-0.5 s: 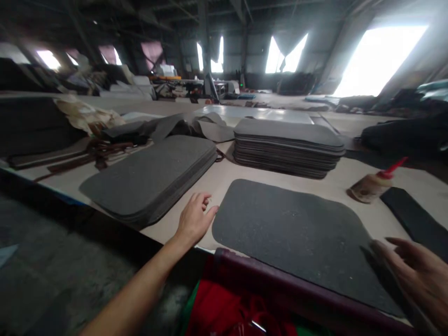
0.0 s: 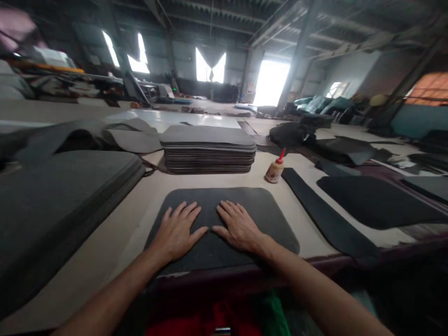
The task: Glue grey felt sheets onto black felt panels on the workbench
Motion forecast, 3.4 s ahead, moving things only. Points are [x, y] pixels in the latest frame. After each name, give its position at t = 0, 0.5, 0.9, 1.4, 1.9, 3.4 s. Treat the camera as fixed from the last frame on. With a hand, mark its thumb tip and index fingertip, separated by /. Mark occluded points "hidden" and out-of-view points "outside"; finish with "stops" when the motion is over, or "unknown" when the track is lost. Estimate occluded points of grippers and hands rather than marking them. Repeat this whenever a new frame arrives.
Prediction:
grey felt sheet: [221, 224] [221, 224] [221, 224] [221, 224] [221, 224] [214, 105]
left hand: [205, 228]/[202, 209] [204, 227]/[200, 209] [203, 227]/[199, 209] [204, 227]/[199, 209] [201, 228]/[199, 210] [130, 72]/[134, 83]
right hand: [212, 229]/[217, 208] [259, 218]/[274, 205] [229, 201]/[239, 187] [266, 210]/[273, 201] [278, 239]/[284, 220] [273, 82]/[271, 89]

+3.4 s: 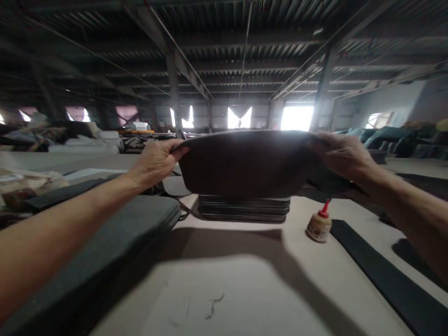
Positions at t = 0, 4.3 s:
grey felt sheet: [249, 163] [245, 175]
black felt panel: [427, 261] outside
right hand: [306, 142]/[304, 145] outside

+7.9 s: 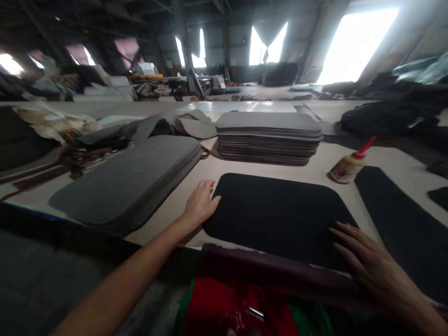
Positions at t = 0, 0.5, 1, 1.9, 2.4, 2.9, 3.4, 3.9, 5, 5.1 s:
glue bottle with red nozzle: [348, 167] [347, 165] [350, 162] [247, 209] [243, 209] [242, 183] [245, 165] [247, 179] [273, 165] [288, 169]
left hand: [223, 199]/[222, 186] [272, 252]/[276, 231] [272, 252]/[276, 230] [282, 259]/[278, 241] [281, 258]/[279, 239] [283, 261]/[280, 237] [283, 262]/[280, 236] [282, 261]/[281, 235] stops
right hand: [339, 249]/[329, 233] [343, 174]/[363, 168] [335, 165]/[343, 164] [246, 216]/[246, 200] [242, 215]/[241, 203] [240, 187]/[238, 179] [243, 169]/[244, 161] [248, 183]/[246, 174] [272, 170]/[272, 161] [287, 172]/[289, 163]

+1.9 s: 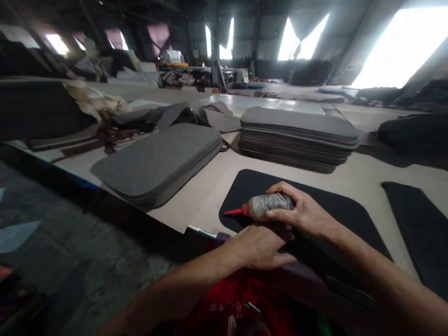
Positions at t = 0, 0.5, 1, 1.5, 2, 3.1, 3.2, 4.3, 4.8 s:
glue bottle with red nozzle: [266, 206] [262, 206] [263, 180] [267, 163] [269, 177] [297, 167] [313, 174] outside outside
left hand: [297, 262]/[294, 243] [297, 261]/[295, 242] [297, 264]/[296, 240] [298, 265]/[296, 239] [297, 264]/[297, 239] [295, 263]/[296, 238] [294, 261]/[296, 238] [290, 251]/[294, 235] [292, 252]/[295, 235]
right hand: [267, 213]/[268, 198] [263, 211]/[263, 199] [262, 184]/[261, 176] [266, 166]/[268, 159] [271, 181]/[270, 172] [297, 172]/[299, 163] [314, 176]/[317, 167] outside outside

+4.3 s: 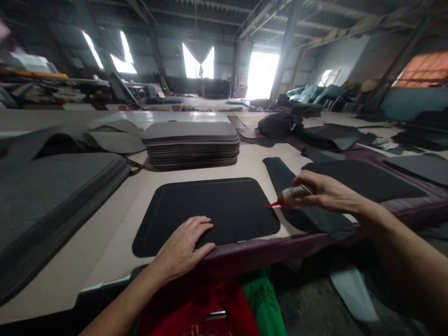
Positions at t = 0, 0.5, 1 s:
glue bottle with red nozzle: [294, 196] [298, 222] [207, 219]
left hand: [212, 243]/[213, 227] [213, 243]/[214, 227] [128, 233]/[141, 226]
right hand: [291, 201]/[294, 192] [298, 226]/[299, 215] [207, 226]/[205, 213]

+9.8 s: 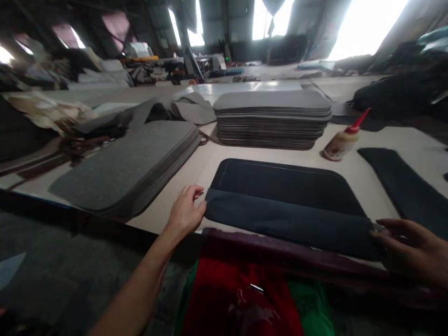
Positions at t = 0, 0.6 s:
dark fabric strip: [287, 222] [276, 218]
left hand: [202, 201]/[203, 192] [288, 276]/[282, 214]
right hand: [377, 232]/[382, 229] [267, 237]/[270, 207]

